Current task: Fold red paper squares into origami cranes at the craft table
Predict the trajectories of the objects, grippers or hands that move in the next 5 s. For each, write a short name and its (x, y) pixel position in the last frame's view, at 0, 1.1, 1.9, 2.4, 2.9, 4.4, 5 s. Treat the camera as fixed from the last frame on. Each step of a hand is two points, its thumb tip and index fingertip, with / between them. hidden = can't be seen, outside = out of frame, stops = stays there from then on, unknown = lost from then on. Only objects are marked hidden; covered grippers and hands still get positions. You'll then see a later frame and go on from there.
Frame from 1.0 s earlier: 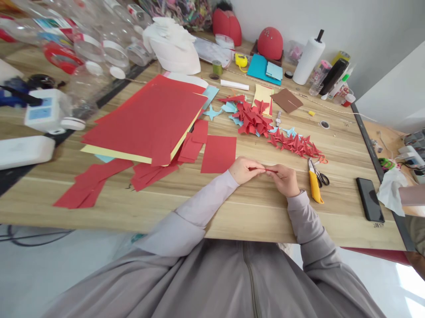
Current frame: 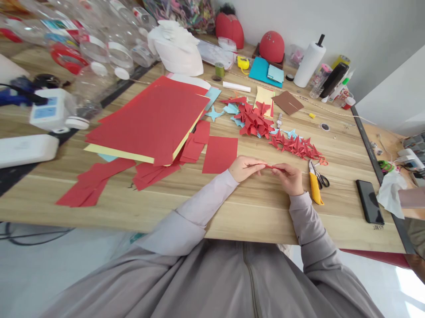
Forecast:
left hand: (267, 167)/(269, 166) (269, 171)/(267, 174) (265, 174)/(272, 168) (269, 175)/(272, 165) (269, 170)/(270, 165) (269, 169)/(268, 168) (272, 171)/(258, 169)
right hand: (273, 171)/(271, 168) (268, 172)/(269, 173) (282, 163)/(283, 167) (273, 167)/(269, 163) stops

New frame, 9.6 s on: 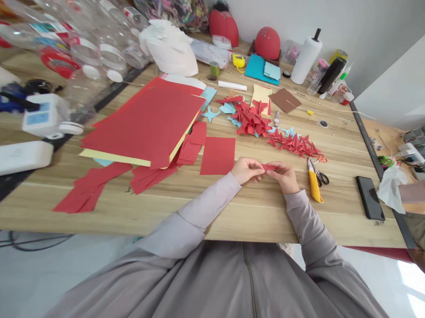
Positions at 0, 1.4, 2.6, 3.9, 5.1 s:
left hand: (269, 172)/(264, 171) (266, 171)/(261, 170) (270, 173)/(256, 165) (266, 172)/(264, 171) (268, 165)/(260, 161)
right hand: (266, 171)/(267, 165) (265, 171)/(270, 168) (264, 175)/(268, 168) (268, 167)/(266, 161) (273, 166)/(271, 163)

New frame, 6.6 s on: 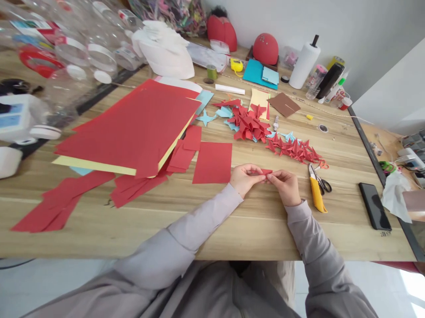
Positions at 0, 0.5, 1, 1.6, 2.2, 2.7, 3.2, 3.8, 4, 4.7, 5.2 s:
right hand: (267, 175)/(268, 177) (265, 175)/(266, 178) (265, 175)/(266, 178) (267, 174)/(267, 176) (265, 176)/(266, 175) (266, 176)/(267, 174) (267, 175)/(271, 175) (266, 176)/(271, 175) (266, 176)/(271, 174) (263, 178)/(270, 171) (266, 179)/(271, 167)

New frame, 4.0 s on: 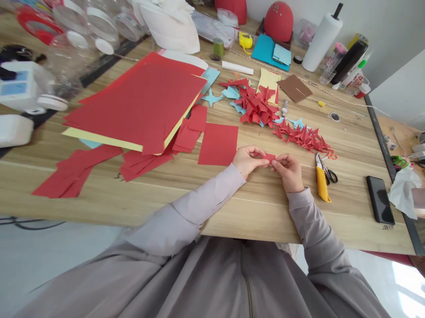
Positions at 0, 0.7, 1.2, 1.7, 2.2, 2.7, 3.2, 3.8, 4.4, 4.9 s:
partly folded red origami paper: (270, 157) (268, 158) (268, 157) (268, 158) (270, 156) (272, 158) (276, 153) (278, 153) (281, 156) (278, 158)
left hand: (274, 163)/(264, 156) (272, 164)/(266, 156) (274, 163)/(268, 155) (274, 164)/(268, 156) (275, 162)/(270, 148) (275, 162)/(272, 154) (272, 152)/(267, 150) (274, 160)/(270, 152) (275, 156)/(273, 156) (272, 154)/(274, 155)
right hand: (272, 161)/(277, 160) (269, 163)/(276, 157) (272, 164)/(277, 153) (270, 165)/(275, 155) (275, 162)/(277, 155) (271, 164)/(275, 156) (284, 155)/(283, 151) (272, 161)/(270, 160) (271, 163)/(270, 161) (271, 164)/(270, 162)

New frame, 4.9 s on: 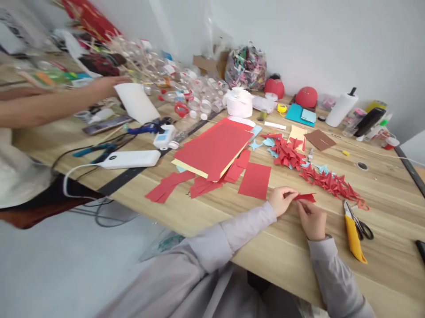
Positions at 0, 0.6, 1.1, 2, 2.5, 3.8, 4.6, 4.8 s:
partly folded red origami paper: (304, 198) (309, 192) (306, 198) (308, 198) (309, 198) (295, 206) (291, 211) (293, 211)
left hand: (298, 194)/(300, 195) (300, 192)/(302, 193) (299, 196)/(292, 194) (299, 199)/(296, 195) (297, 198)/(295, 195) (288, 185)/(291, 190) (293, 187)/(296, 190) (297, 198)/(300, 195)
right hand: (297, 203)/(296, 201) (298, 194)/(300, 192) (296, 199)/(299, 196) (298, 198)/(302, 195) (300, 199)/(305, 195) (300, 218)/(293, 211) (296, 222)/(291, 216) (297, 222)/(291, 216)

